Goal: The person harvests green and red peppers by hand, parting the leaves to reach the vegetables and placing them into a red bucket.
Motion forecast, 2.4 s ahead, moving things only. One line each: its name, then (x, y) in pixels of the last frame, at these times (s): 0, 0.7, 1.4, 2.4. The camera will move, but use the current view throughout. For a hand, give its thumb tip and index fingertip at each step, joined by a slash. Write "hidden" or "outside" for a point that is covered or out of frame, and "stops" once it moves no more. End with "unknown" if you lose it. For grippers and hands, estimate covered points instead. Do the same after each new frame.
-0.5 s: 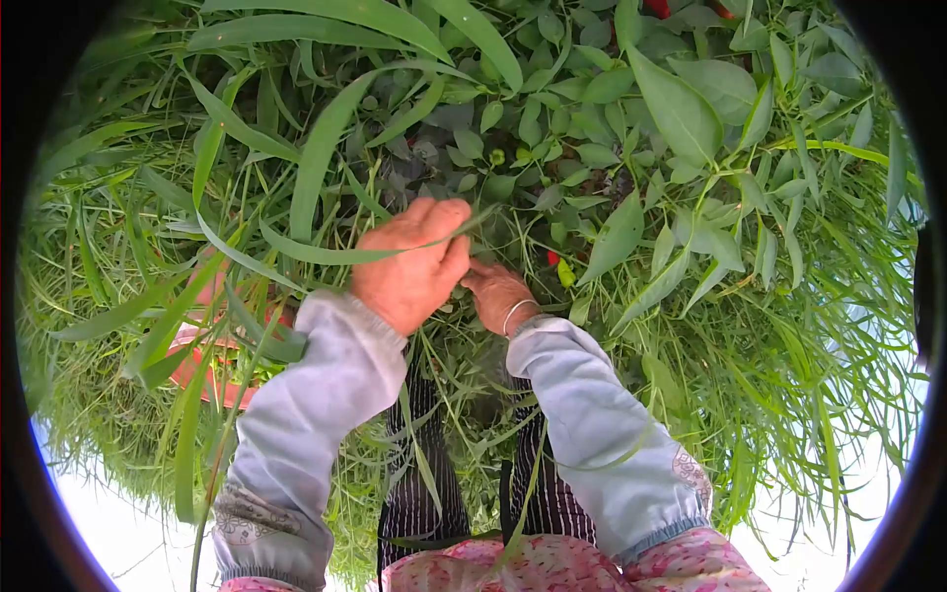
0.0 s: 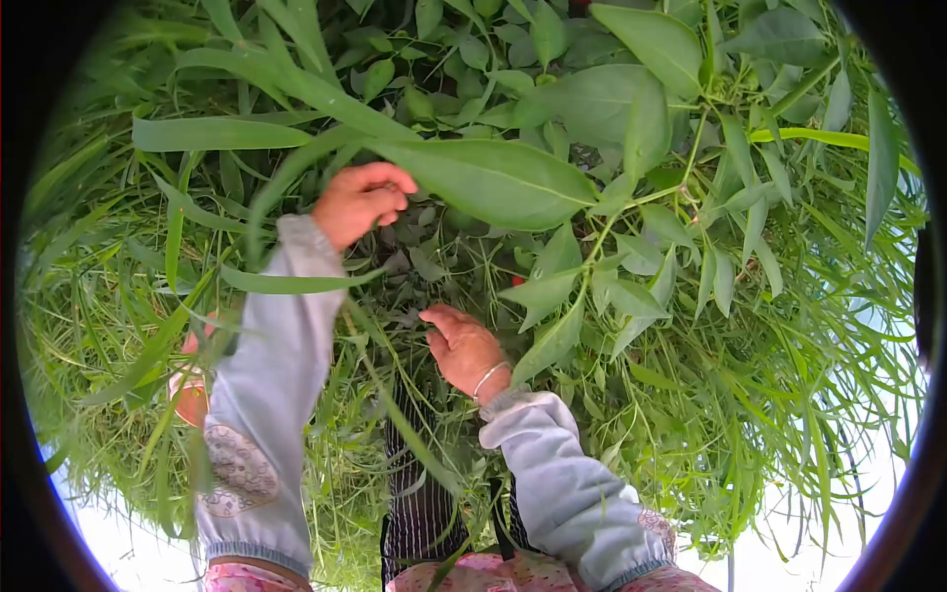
left hand: (396, 194)/(408, 177) (454, 189)/(447, 180) (425, 248)/(422, 231) (392, 270)/(389, 260)
right hand: (435, 338)/(428, 316) (391, 364)/(389, 342) (382, 354)/(380, 332) (385, 360)/(394, 347)

